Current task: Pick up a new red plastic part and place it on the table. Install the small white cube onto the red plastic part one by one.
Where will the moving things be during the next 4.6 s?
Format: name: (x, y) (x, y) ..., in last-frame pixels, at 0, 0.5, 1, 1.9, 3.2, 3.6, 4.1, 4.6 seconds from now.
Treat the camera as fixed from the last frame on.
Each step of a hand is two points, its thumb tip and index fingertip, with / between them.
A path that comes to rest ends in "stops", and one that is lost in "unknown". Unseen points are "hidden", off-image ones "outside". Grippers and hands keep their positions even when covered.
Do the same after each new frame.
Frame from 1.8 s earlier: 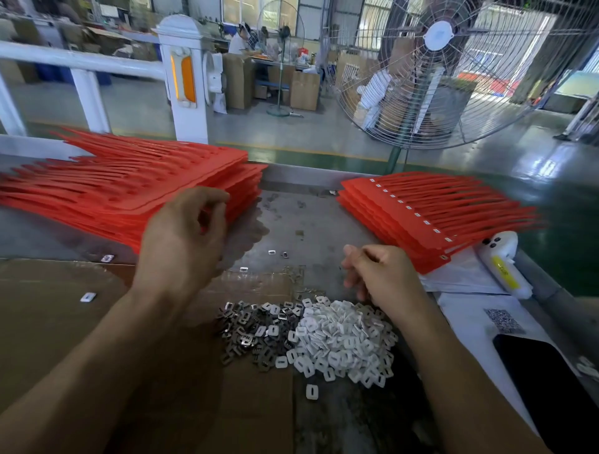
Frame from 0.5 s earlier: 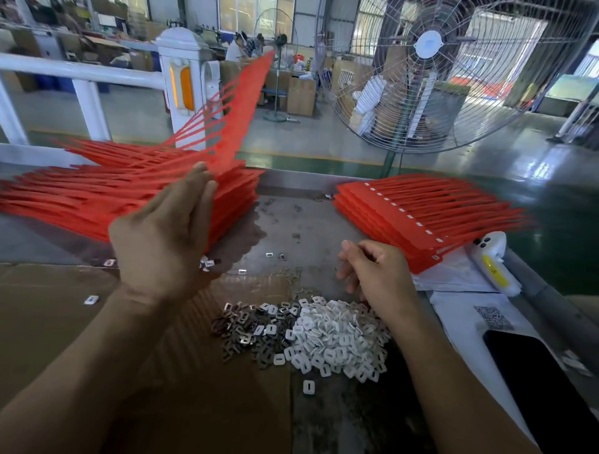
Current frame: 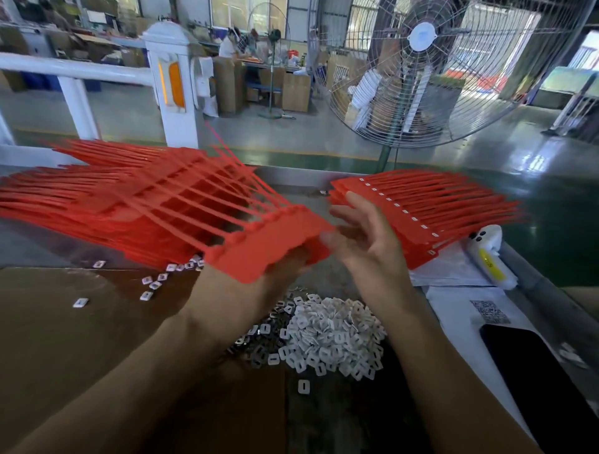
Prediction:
red plastic seal strip: (257, 229) (334, 231) (315, 237) (311, 268) (299, 271) (291, 273) stops
small white insert: hidden hidden hidden hidden (295, 307) (307, 278) (290, 263) (286, 259)
left hand: (299, 246)/(311, 265) (288, 282)/(298, 265) (253, 268)/(267, 252) (248, 277)/(248, 258) (247, 269)/(251, 254) (273, 276)/(281, 266) (286, 268)/(285, 265) (289, 269)/(285, 255)
right hand: (322, 231)/(341, 194) (396, 216)/(395, 210) (382, 238)/(379, 243) (374, 277)/(393, 289) (296, 306)/(296, 305) (306, 271)/(297, 269) (297, 260)/(287, 259) (295, 254)/(286, 262)

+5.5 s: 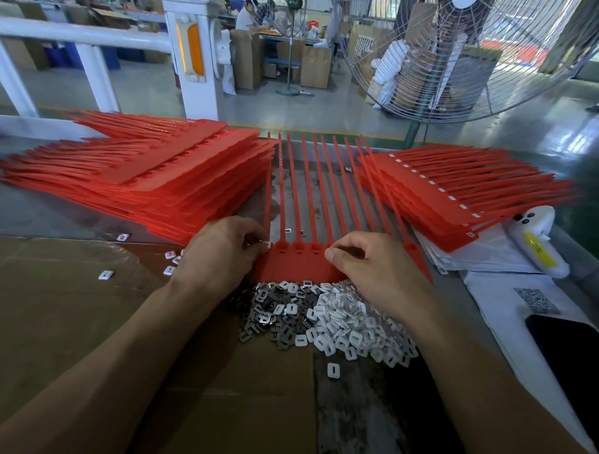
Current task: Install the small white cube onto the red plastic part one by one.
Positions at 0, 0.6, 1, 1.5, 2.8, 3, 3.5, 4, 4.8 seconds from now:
small white insert: hidden hidden hidden (324, 289) (300, 232) (281, 239) (282, 245) (283, 248) hidden
left hand: (265, 242)/(269, 235) (246, 243)/(273, 239) (248, 246)/(275, 241) (246, 239)/(273, 236) (301, 237)/(299, 226) (284, 237)/(283, 230) (284, 240)/(282, 230) (281, 248)/(288, 238) (279, 246)/(292, 237)
right hand: (327, 247)/(326, 255) (326, 250)/(325, 255) (324, 263)/(323, 265) (320, 289)/(324, 289) (328, 228)/(319, 238) (332, 234)/(329, 244) (331, 240)/(331, 255) (326, 245)/(328, 259) (339, 288)/(337, 278)

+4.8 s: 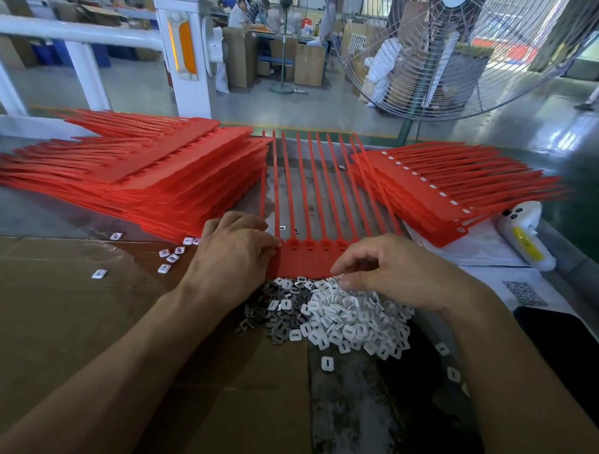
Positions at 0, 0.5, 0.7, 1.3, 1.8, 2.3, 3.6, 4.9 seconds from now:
small white insert: hidden hidden hidden (341, 282) (317, 239) (320, 236) hidden hidden
left hand: (273, 243)/(286, 234) (277, 241)/(285, 234) (279, 241)/(287, 235) (281, 243)/(291, 235) (318, 245)/(312, 242) (321, 242)/(312, 226) (254, 226)/(253, 225) (298, 242)/(303, 241)
right hand: (333, 283)/(330, 274) (335, 289)/(337, 276) (339, 289)/(343, 282) (338, 279)/(338, 275) (320, 240)/(317, 238) (323, 234)/(317, 240) (347, 276)/(352, 274) (337, 276)/(330, 276)

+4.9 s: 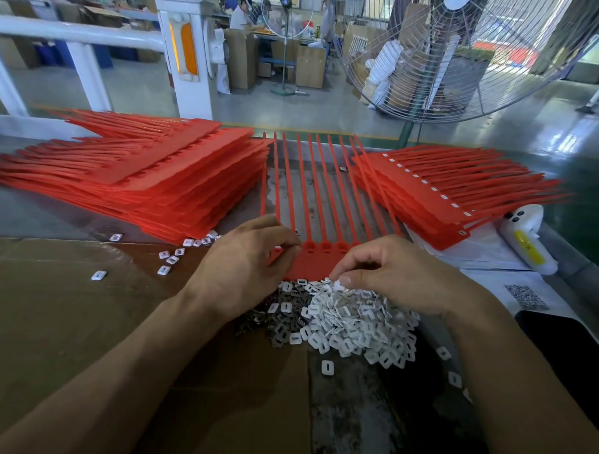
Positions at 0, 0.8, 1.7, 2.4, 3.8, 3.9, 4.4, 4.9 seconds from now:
small white insert: (337, 284) (325, 251) (296, 244) (296, 246) hidden hidden hidden hidden
small white insert: hidden hidden hidden hidden (330, 251) (321, 247) (314, 252) (309, 254)
left hand: (298, 244)/(303, 243) (328, 260)/(328, 242) (298, 239)/(297, 233) (279, 243)/(305, 229) (274, 247)/(301, 235) (275, 247)/(301, 237) (277, 248)/(299, 239) (281, 250)/(299, 240)
right hand: (337, 279)/(330, 278) (330, 249)/(327, 257) (333, 243)/(336, 256) (333, 246)/(337, 256) (329, 242)/(324, 242) (320, 238)/(314, 238) (318, 242)/(311, 241) (308, 251)/(308, 248)

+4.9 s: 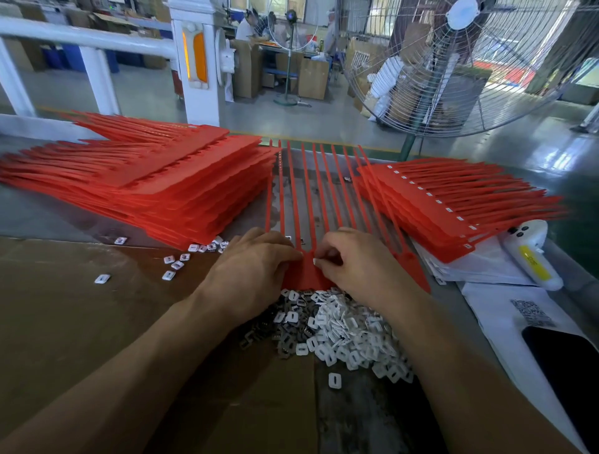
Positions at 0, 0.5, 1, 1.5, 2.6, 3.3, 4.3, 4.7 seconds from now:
right hand: (315, 258)/(315, 255) (318, 252)/(317, 253) (314, 251)/(316, 254) (319, 245)/(316, 246) (336, 265)/(309, 246) (337, 268)/(322, 260) (346, 261)/(342, 257) (347, 256)/(341, 245)

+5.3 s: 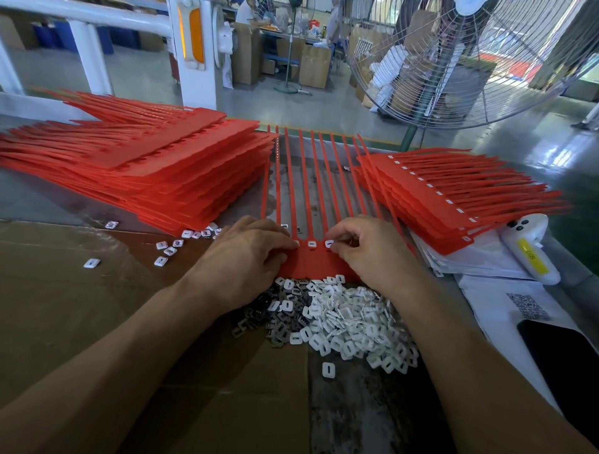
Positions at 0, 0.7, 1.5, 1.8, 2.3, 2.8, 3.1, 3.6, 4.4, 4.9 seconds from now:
small white insert: hidden hidden hidden hidden (324, 281) (341, 250) (345, 242) stops
right hand: (331, 244)/(324, 236) (339, 245)/(323, 237) (334, 277)/(323, 268) (329, 279)/(320, 276) (327, 281)/(320, 277) (343, 244)/(342, 249) (346, 241)/(346, 238) (347, 238)/(340, 236) (360, 245)/(343, 240) (350, 241)/(338, 236)

